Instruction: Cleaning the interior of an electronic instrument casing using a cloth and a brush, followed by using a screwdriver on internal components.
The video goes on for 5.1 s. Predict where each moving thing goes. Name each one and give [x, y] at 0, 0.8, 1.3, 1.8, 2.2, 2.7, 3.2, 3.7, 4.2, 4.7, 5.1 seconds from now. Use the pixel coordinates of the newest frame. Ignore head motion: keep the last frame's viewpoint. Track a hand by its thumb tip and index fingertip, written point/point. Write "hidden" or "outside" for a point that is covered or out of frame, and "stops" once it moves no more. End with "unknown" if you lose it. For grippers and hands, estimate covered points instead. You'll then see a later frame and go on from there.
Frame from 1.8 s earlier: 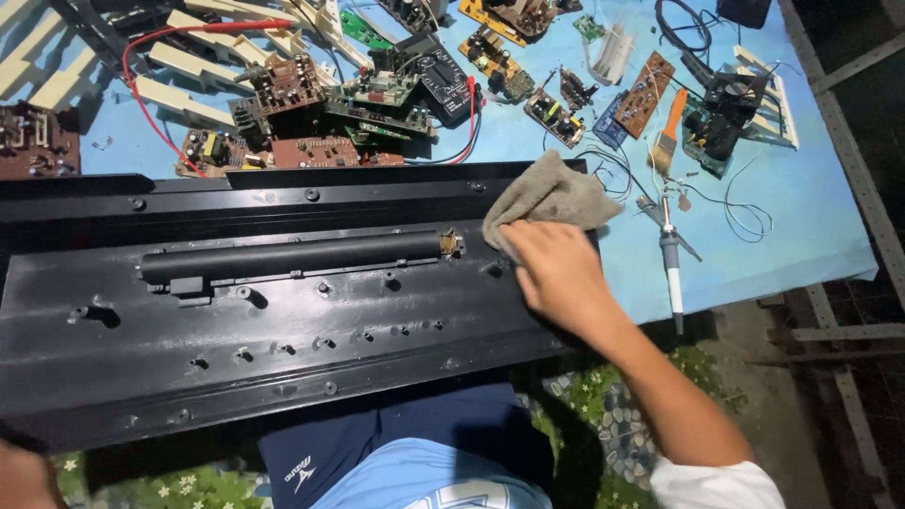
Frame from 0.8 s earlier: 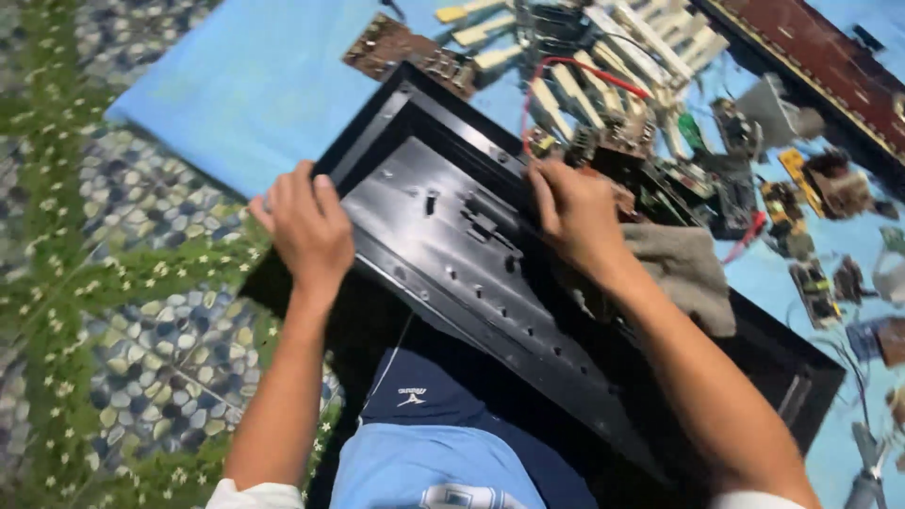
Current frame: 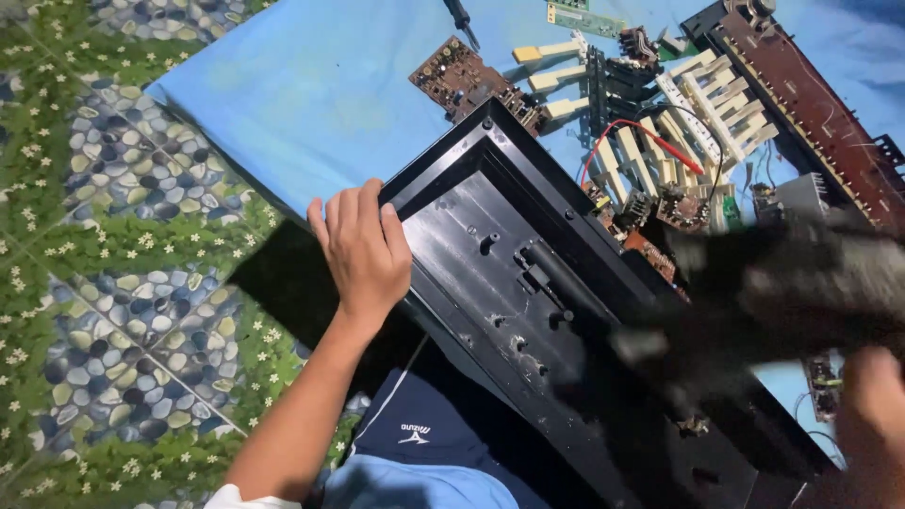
black plastic instrument casing: [594, 339] [603, 348] [605, 362] [613, 366] [616, 354] [610, 349] [619, 359] [621, 377] [616, 373] [615, 377] [609, 375]
gray cleaning cloth: [771, 297] [497, 181] [476, 218] [496, 282] [482, 237] [471, 194] [530, 224] [757, 313] [601, 282] [652, 352] [651, 360]
left hand: [387, 204]/[383, 183] [384, 202]/[382, 178] [397, 198]/[385, 182] [399, 204]/[395, 195] [404, 193]/[397, 185] [407, 196]/[399, 188] [396, 211]/[406, 191] [413, 216]/[419, 195] [403, 205]/[415, 188] [407, 210]/[415, 194] [404, 213]/[411, 193]
right hand: [812, 334]/[842, 298] [463, 209]/[462, 180] [426, 282]/[409, 254] [492, 343]/[462, 305] [453, 285]/[419, 244] [487, 214]/[473, 186] [553, 246]/[543, 226] [834, 352]/[818, 330] [600, 293]/[601, 256] [651, 399]/[653, 356] [654, 393]/[657, 347]

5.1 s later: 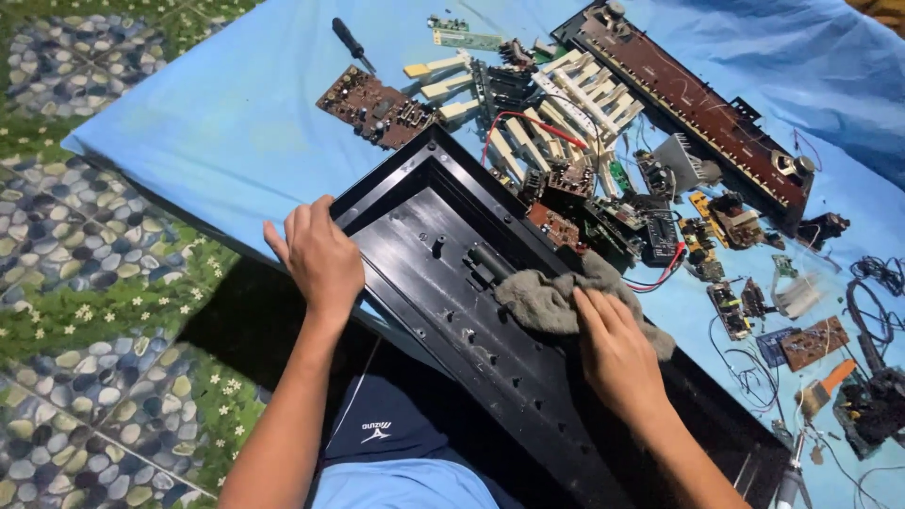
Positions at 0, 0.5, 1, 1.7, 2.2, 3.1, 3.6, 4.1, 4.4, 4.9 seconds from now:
black plastic instrument casing: [544, 328] [550, 324] [544, 332] [535, 333] [529, 314] [528, 306] [530, 303] [530, 308] [527, 319] [526, 321]
gray cleaning cloth: [573, 303] [659, 359] [681, 378] [721, 409] [710, 370] [697, 386] [716, 462] [664, 468] [588, 437] [601, 450]
left hand: [329, 220]/[333, 202] [332, 217]/[335, 199] [335, 215]/[342, 200] [336, 224]/[340, 204] [334, 223]/[338, 204] [485, 338]/[481, 307] [471, 343]/[482, 309] [468, 342]/[480, 310] stops
right hand: [587, 336]/[579, 293] [687, 404]/[676, 364] [705, 410]/[708, 369] [735, 446]/[759, 418] [714, 405]/[726, 373] [710, 418]/[710, 390] [701, 498]/[703, 485] outside/[641, 485] [552, 475]/[561, 438] [561, 481]/[563, 438]

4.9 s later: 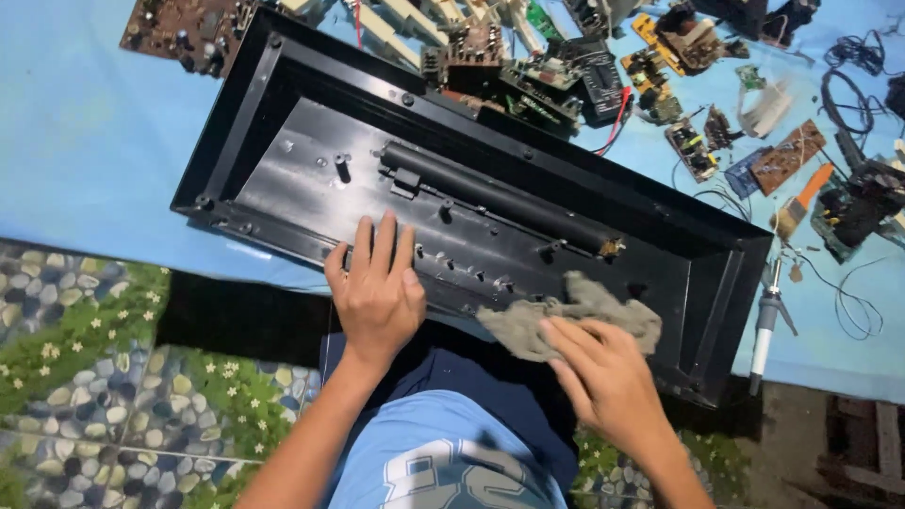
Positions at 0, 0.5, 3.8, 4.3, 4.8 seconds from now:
black plastic instrument casing: [467, 219] [479, 223] [466, 213] [453, 208] [432, 199]
gray cleaning cloth: [573, 320] [492, 297] hidden hidden hidden
orange-handled brush: [802, 201] [802, 201] hidden [318, 137] [226, 150]
left hand: [408, 269]/[405, 223] [419, 262]/[411, 214] [121, 167]/[133, 159] [108, 166]/[121, 154] [92, 166]/[105, 153]
right hand: [543, 360]/[535, 321] [465, 330]/[452, 294] unknown

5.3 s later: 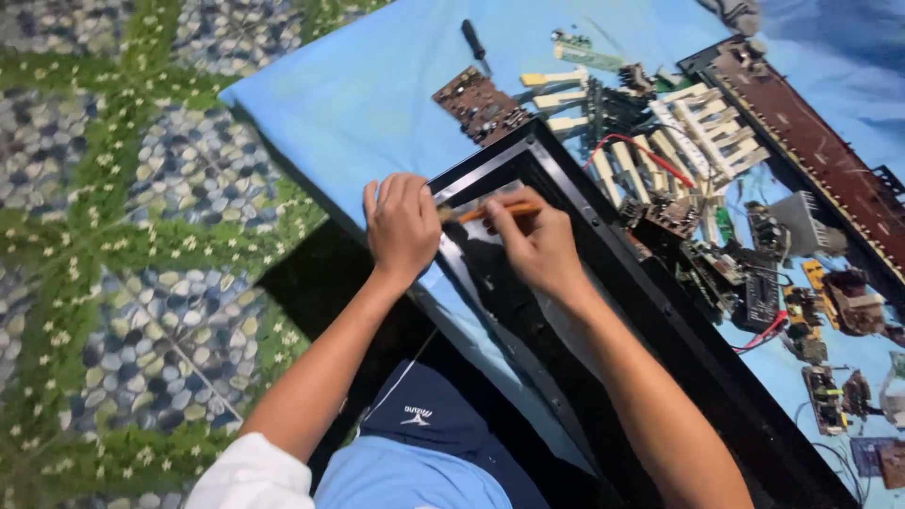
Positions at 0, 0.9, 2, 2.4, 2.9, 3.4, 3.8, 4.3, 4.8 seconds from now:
black plastic instrument casing: [608, 336] [630, 365] [627, 354] stops
orange-handled brush: [484, 212] [517, 210] [571, 227] [584, 209] [543, 201] [533, 235] [561, 162] [544, 168] [566, 165]
right hand: [491, 208]/[488, 207] [528, 209]/[527, 203] [576, 210]/[580, 213] [582, 200]/[581, 205] [551, 189]/[551, 197] [532, 208]/[530, 222] [558, 163]/[551, 164] [534, 174]/[531, 170] [543, 172]/[541, 171]

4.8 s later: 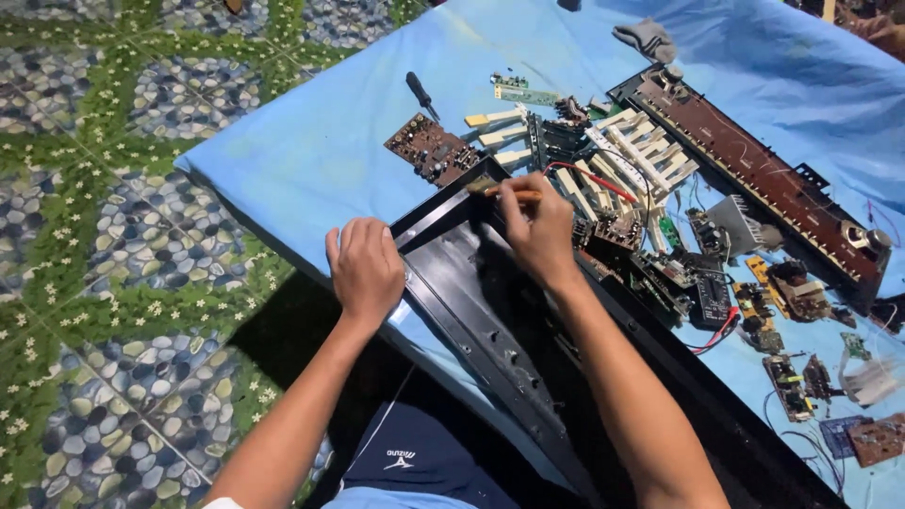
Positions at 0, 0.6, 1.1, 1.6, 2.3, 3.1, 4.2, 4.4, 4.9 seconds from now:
orange-handled brush: [505, 192] [449, 232] [452, 233] [515, 207] [537, 201] [540, 189] [537, 186] [562, 189] [549, 199]
right hand: [485, 201]/[484, 200] [454, 234]/[457, 229] [458, 235]/[458, 227] [509, 200]/[516, 195] [530, 184]/[542, 183] [530, 187]/[540, 188] [524, 188]/[535, 188] [537, 191]/[549, 193] [542, 194]/[552, 195]

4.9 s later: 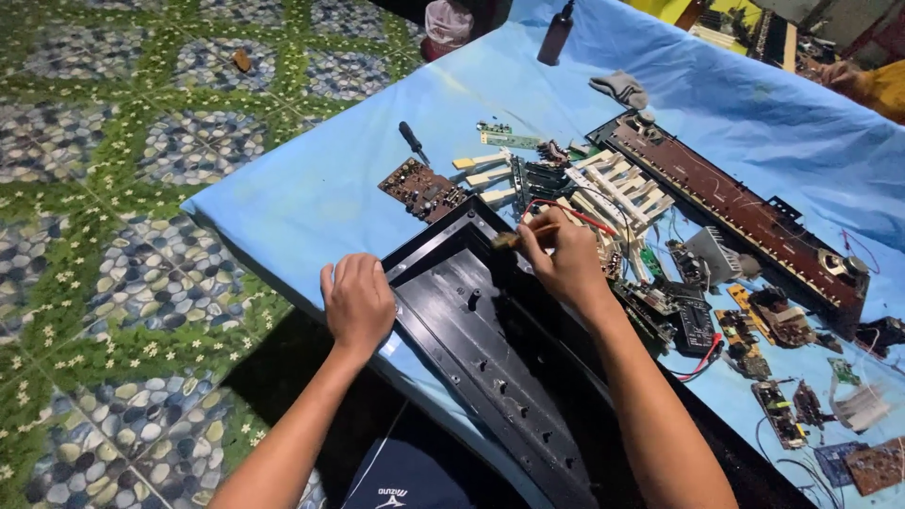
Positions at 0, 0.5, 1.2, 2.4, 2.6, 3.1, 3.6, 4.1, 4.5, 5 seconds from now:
black plastic instrument casing: [573, 393] [573, 393] [573, 394] [569, 400] [571, 400] [571, 399] [571, 404] [573, 408] [571, 416] [565, 422]
orange-handled brush: [526, 235] [546, 243] [547, 260] [563, 267] [577, 279] [574, 292] [556, 288] [581, 318] [640, 330] [636, 352]
right hand: [519, 231]/[529, 232] [533, 232]/[546, 238] [541, 252]/[552, 258] [556, 255]/[564, 265] [570, 260]/[580, 271] [568, 277]/[577, 284] [557, 276]/[564, 285] [584, 306]/[587, 315] [640, 323]/[637, 329] [638, 347]/[635, 343]

